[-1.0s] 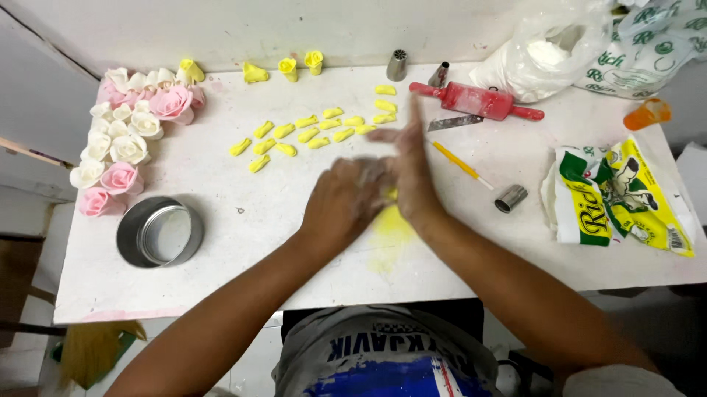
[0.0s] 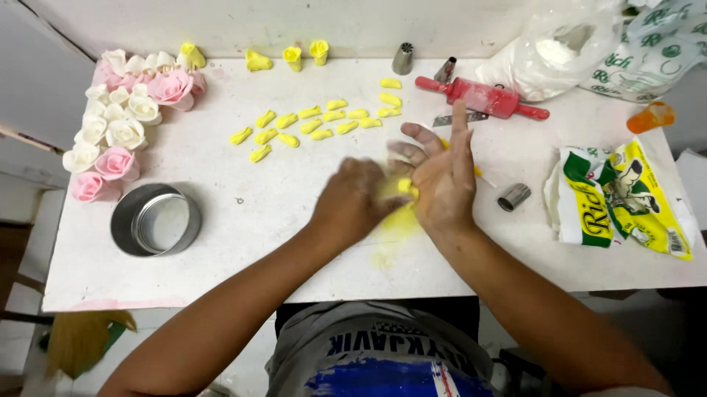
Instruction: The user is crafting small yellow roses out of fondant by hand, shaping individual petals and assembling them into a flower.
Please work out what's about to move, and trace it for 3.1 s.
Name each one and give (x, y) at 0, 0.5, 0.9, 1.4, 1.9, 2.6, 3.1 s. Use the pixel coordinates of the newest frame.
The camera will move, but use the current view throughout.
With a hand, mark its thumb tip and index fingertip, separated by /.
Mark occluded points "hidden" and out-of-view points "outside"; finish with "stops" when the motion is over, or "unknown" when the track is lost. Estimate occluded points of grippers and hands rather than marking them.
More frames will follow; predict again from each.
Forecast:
left hand: (410, 203)/(385, 178) (387, 224)/(388, 207) (371, 156)/(353, 136) (193, 59)/(197, 38) (167, 61)/(176, 42) (158, 61)/(169, 40) (153, 57)/(165, 37)
right hand: (474, 134)/(463, 104) (374, 211)/(383, 139) (395, 132)/(395, 100) (317, 158)/(311, 126) (254, 79)/(277, 51) (260, 78)/(270, 62) (258, 75)/(266, 60)

